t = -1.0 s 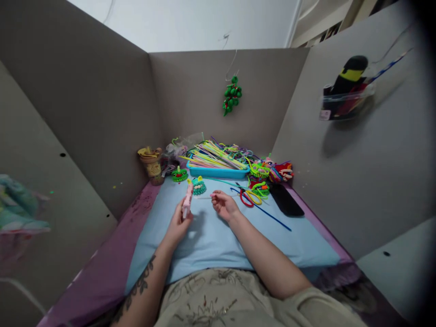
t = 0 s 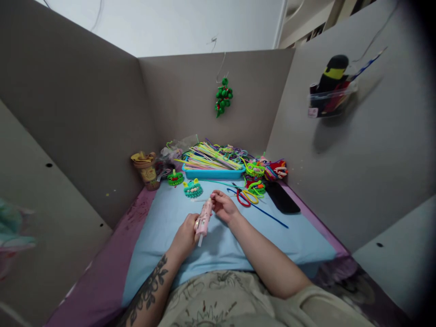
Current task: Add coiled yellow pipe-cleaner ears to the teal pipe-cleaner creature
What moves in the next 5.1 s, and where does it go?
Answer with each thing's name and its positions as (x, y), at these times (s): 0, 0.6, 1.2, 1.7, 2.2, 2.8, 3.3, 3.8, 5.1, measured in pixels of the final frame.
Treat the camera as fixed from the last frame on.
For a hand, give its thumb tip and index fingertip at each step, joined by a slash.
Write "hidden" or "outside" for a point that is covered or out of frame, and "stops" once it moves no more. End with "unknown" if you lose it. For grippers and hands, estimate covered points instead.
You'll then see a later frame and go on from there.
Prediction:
pink hot glue gun: (204, 219) (203, 218) (204, 218) (206, 219) (175, 220) (138, 222) stops
small pink pipe-cleaner piece: (212, 196) (211, 196) (212, 196) (213, 195) (213, 192) (193, 181) (192, 182) (193, 182) hidden
right hand: (213, 196)/(214, 193) (213, 197)/(213, 194) (213, 196)/(214, 194) (215, 196)/(216, 193) (214, 191)/(214, 190) (188, 177)/(189, 176) (189, 182)/(190, 179) (189, 179)/(190, 177) (189, 183)/(189, 181)

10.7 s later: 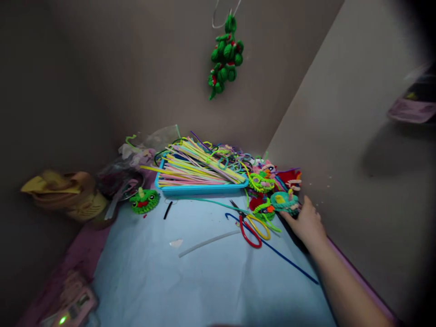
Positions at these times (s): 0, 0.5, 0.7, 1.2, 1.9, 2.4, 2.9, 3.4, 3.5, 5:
long light pink pipe cleaner: hidden hidden hidden hidden hidden hidden hidden (157, 141) (161, 133) (212, 236)
right hand: (282, 211)/(305, 197) (285, 207)/(306, 188) (243, 201)/(239, 189) (193, 166)/(189, 167) (192, 174)/(189, 175) (177, 172)/(178, 172) (170, 174)/(172, 174) (158, 140)/(156, 141) (165, 115)/(166, 111) (231, 210)/(228, 208)

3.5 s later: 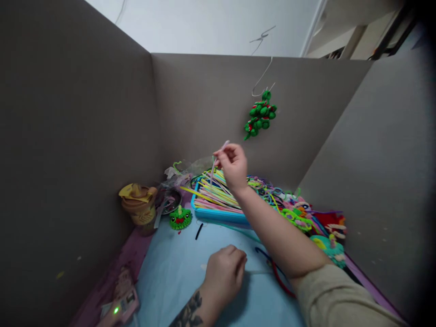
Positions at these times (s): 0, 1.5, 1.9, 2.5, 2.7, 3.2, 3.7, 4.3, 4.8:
long light pink pipe cleaner: (215, 163) (246, 264) (247, 275) (224, 261) (219, 264) (219, 231) (231, 243) (228, 236) (235, 272)
translucent glue stick: (252, 272) (252, 272) (252, 272) (235, 274) (230, 268) (231, 245) stops
left hand: (243, 260)/(248, 262) (232, 237)/(230, 229) (237, 242)/(234, 237) (197, 225)/(196, 220) (196, 225)/(195, 219) (192, 227)/(190, 227) (200, 229)/(199, 228) (195, 227)/(197, 224) (231, 241)/(230, 239)
right hand: (220, 152)/(221, 149) (265, 240)/(261, 238) (260, 245)/(258, 245) (247, 273)/(244, 276) (246, 265)/(239, 266) (239, 257)/(235, 230) (245, 238)/(242, 230) (255, 230)/(249, 233) (241, 243)/(235, 243)

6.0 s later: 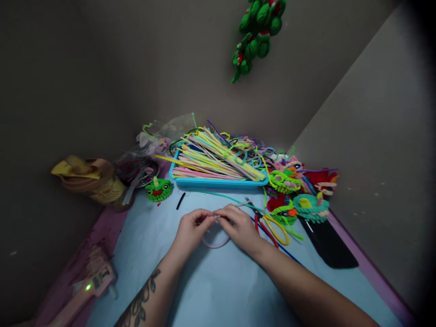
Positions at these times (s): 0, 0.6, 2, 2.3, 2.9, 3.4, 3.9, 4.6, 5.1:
long light pink pipe cleaner: (215, 246) (216, 247) (217, 254) (220, 252) (219, 256) (221, 254) (222, 254) (222, 254) (223, 261)
left hand: (216, 218)/(216, 219) (216, 219)/(214, 222) (216, 221)/(213, 216) (214, 226)/(212, 211) (215, 220)/(208, 213) (215, 220)/(214, 211) (213, 223)/(218, 213) (218, 221)/(213, 214) (220, 230)/(216, 216)
right hand: (219, 218)/(212, 216) (218, 216)/(218, 216) (217, 221)/(219, 221) (219, 219)/(220, 220) (218, 221)/(217, 227) (222, 216)/(221, 220) (222, 219)/(221, 222) (221, 219)/(221, 224) (219, 221)/(221, 226)

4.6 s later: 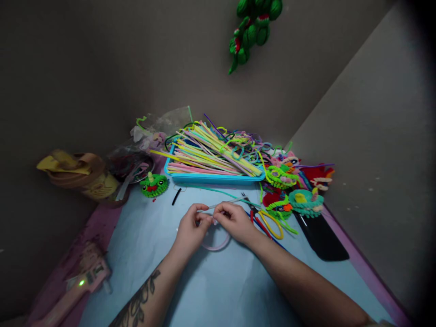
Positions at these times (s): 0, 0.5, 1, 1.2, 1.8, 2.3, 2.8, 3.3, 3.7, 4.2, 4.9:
long light pink pipe cleaner: (216, 249) (217, 256) (220, 252) (220, 252) (219, 255) (222, 259) (219, 251) (221, 256) stops
left hand: (212, 217)/(208, 210) (215, 225)/(211, 211) (212, 222)/(215, 217) (212, 219)/(213, 220) (210, 218)/(212, 213) (214, 222)/(208, 214) (210, 216)/(212, 215) (214, 218)/(210, 224) (211, 221)/(212, 216) (209, 217)/(212, 222) (214, 223)/(212, 227)

